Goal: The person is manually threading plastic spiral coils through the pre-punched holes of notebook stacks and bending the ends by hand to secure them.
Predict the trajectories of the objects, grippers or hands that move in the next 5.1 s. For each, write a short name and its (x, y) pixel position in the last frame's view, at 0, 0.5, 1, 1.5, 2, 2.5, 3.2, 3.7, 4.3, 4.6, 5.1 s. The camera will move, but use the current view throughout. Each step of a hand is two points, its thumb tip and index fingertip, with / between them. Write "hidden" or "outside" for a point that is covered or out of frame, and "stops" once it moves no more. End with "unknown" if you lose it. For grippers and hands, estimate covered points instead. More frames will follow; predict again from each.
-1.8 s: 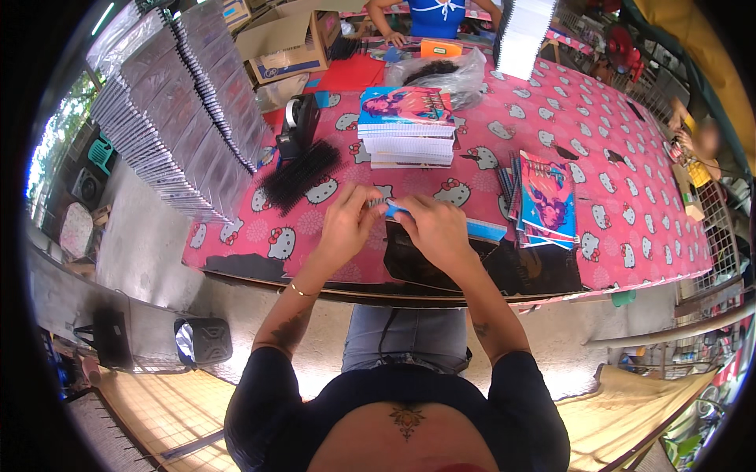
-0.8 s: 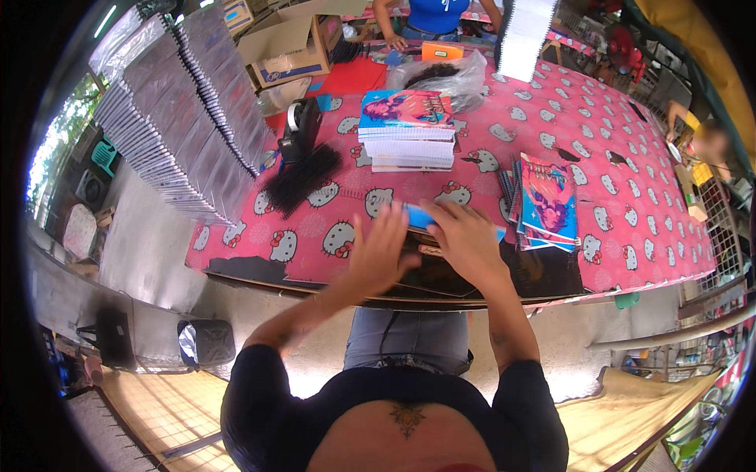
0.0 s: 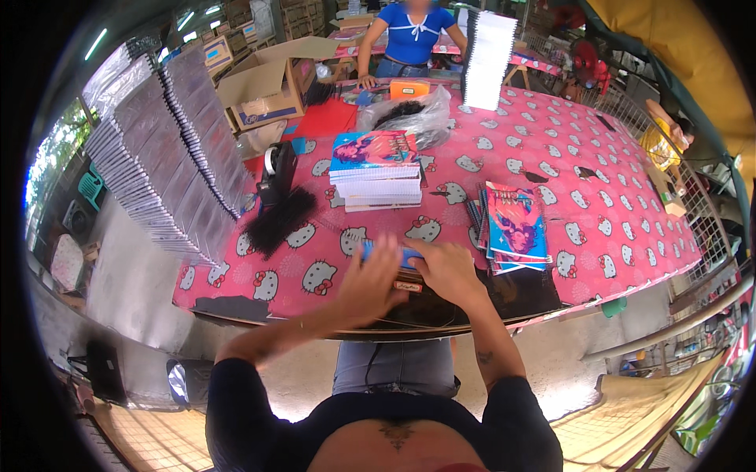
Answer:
blue and pink notebook: (413, 258) (419, 262) (401, 263) (394, 259) (387, 254) (386, 254) (392, 251) (517, 214) stops
blue and pink notebook: (374, 150) (374, 150) (374, 150) (374, 150) (374, 150) (374, 150) (374, 150) (380, 146) (373, 138) (442, 235) (404, 256)
black spiral coil: (358, 242) (370, 243) (365, 249) (372, 247) (374, 242) (379, 246) (392, 244) (491, 212) stops
left hand: (403, 283)/(394, 239) (402, 269)/(404, 244) (414, 292)/(410, 247) (424, 282)/(415, 234) (435, 272)/(419, 223) (427, 279)/(423, 244) (415, 256)/(427, 244) (371, 174)/(375, 161) (366, 153)/(365, 146) (427, 215)/(434, 200) (390, 253)/(397, 230)
right hand: (412, 261)/(408, 245) (437, 275)/(443, 252) (422, 270)/(424, 262) (424, 275)/(420, 263) (420, 276)/(415, 263) (421, 271)/(418, 260) (433, 266)/(432, 257) (497, 251)/(510, 221) (442, 257)/(459, 221) (454, 265)/(463, 244) (421, 279)/(434, 253)

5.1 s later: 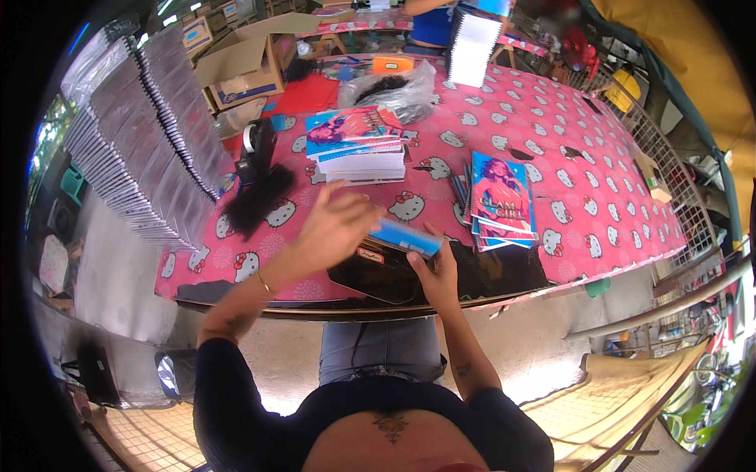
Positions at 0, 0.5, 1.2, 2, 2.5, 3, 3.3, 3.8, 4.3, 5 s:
blue and pink notebook: (390, 232) (404, 239) (404, 238) (403, 239) (404, 237) (406, 238) (405, 237) (406, 237) (395, 236) (399, 240)
black spiral coil: hidden (271, 197) (324, 238) (322, 232) (323, 226) (332, 226) (318, 228) (318, 225) (326, 226) (335, 228)
left hand: (375, 229)/(382, 205) (288, 205)/(281, 197) (336, 235)/(336, 221) (343, 235)/(341, 222) (344, 232)/(345, 226) (350, 234)/(350, 215) (374, 254)/(348, 216) (377, 259)/(355, 216) (382, 262)/(364, 212) (398, 274)/(385, 222)
right hand: (407, 256)/(420, 230) (430, 255)/(444, 227) (361, 231)/(361, 221) (358, 238)/(357, 228) (373, 233)/(365, 222) (372, 234)/(365, 225) (372, 233)/(367, 225) (371, 233)/(366, 224) (400, 241)/(397, 230) (397, 246)/(397, 213)

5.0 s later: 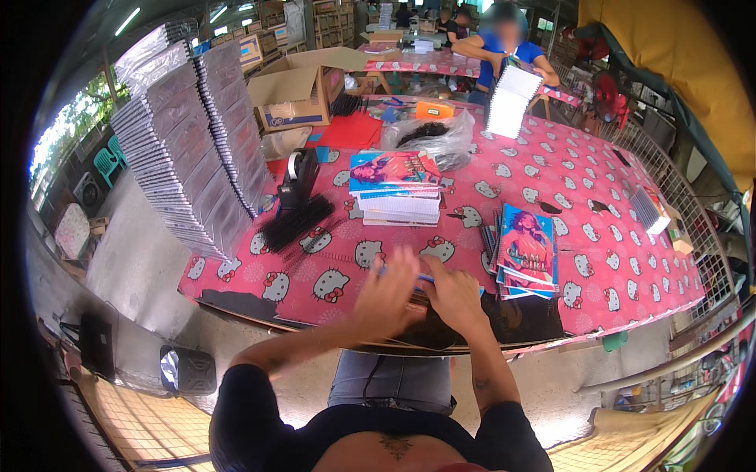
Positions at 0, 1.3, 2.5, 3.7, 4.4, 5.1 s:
blue and pink notebook: (425, 281) (404, 278) (395, 271) (516, 203) (526, 243) (526, 243)
blue and pink notebook: (395, 169) (395, 169) (395, 169) (395, 169) (419, 182) (426, 270)
black spiral coil: (366, 263) (377, 264) (392, 262) (529, 214) (499, 236) (499, 236)
left hand: (421, 313)/(413, 263) (433, 310)/(432, 259) (437, 285)/(436, 275) (476, 249)/(479, 232) (400, 193)/(406, 181) (417, 259)/(426, 248)
right hand: (423, 286)/(425, 255) (435, 295)/(432, 285) (448, 287)/(445, 280) (523, 270)/(555, 247) (485, 262)/(510, 234) (442, 301)/(444, 296)

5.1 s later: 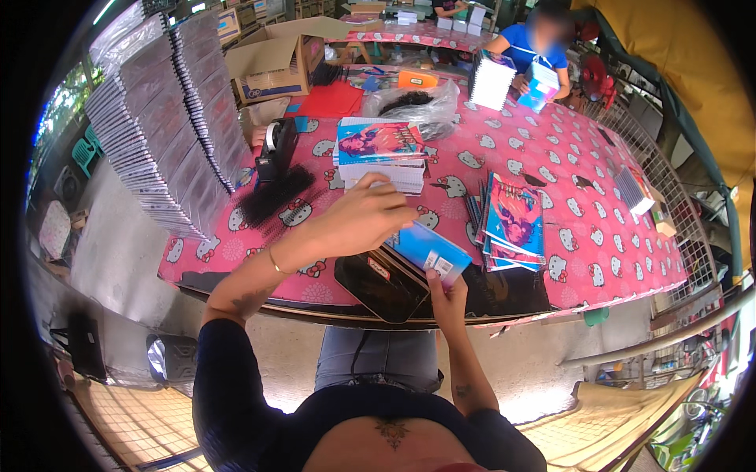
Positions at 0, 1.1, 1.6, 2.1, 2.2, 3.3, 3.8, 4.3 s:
blue and pink notebook: (413, 242) (449, 258) (412, 258) (407, 252) (414, 248) stops
black spiral coil: hidden hidden hidden hidden (289, 207) (338, 241) (336, 233) (342, 225)
glossy black purse: (382, 282) (382, 282) (382, 282) (392, 280) (400, 281) stops
left hand: (405, 230)/(415, 219) (442, 240)/(455, 229) (403, 259)/(420, 236) (356, 244)/(354, 221) (312, 217)/(304, 207) (354, 240)/(352, 228) (359, 237)/(357, 224) (385, 249)/(363, 203)
right hand: (429, 275)/(431, 269) (450, 282)/(443, 282) (418, 285)/(442, 261) (425, 268)/(448, 248) (434, 263)/(453, 242) (370, 234)/(371, 229) (374, 239)/(373, 232) (385, 235)/(380, 229)

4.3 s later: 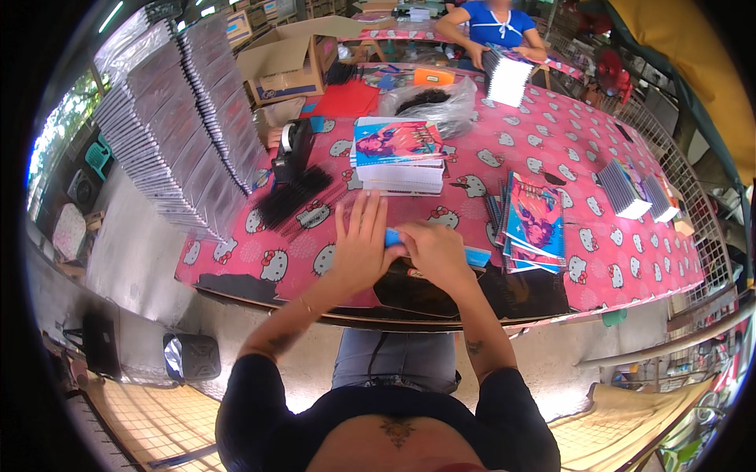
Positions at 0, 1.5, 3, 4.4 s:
blue and pink notebook: (435, 248) (432, 257) (400, 253) (397, 252)
black spiral coil: (360, 227) (389, 241) (391, 243) (402, 245)
left hand: (405, 250)/(382, 204) (428, 263)/(418, 215) (444, 276)/(441, 225) (439, 265)/(439, 252)
right hand: (405, 236)/(399, 231) (433, 265)/(433, 231) (440, 274)/(441, 264) (454, 259)/(455, 257)

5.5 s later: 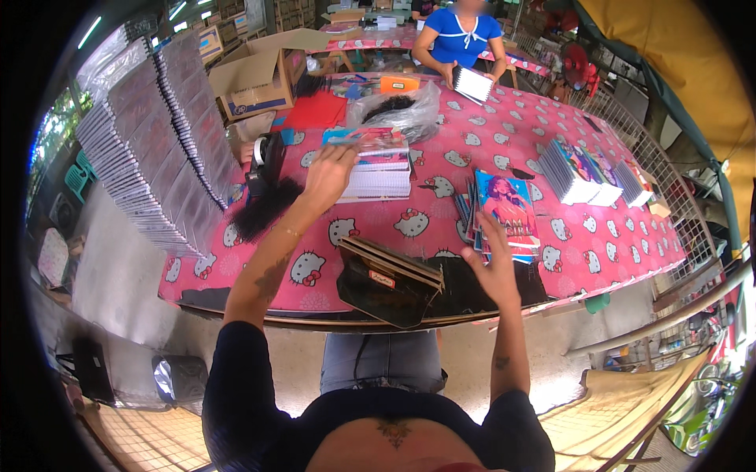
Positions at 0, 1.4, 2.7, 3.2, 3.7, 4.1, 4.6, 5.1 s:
blue and pink notebook: (364, 142) (403, 259) (416, 253) (415, 253) (416, 254) (416, 254) (414, 255) (402, 253)
black spiral coil: hidden hidden (338, 250) (339, 246) (339, 244) (336, 241) (325, 236) (337, 238)
left hand: (356, 164)/(358, 152) (345, 260)/(346, 236) (349, 247)/(348, 239) (343, 240)/(337, 249) (352, 240)/(347, 232) (364, 250)/(359, 232) (384, 265)/(366, 223) (397, 258)/(380, 211)
right hand: (464, 250)/(481, 214) (424, 275)/(440, 252) (372, 240)/(375, 238) (371, 244)/(374, 241) (371, 245)/(373, 242) (383, 246)/(382, 240) (388, 248)/(387, 245) (414, 263)/(412, 251)

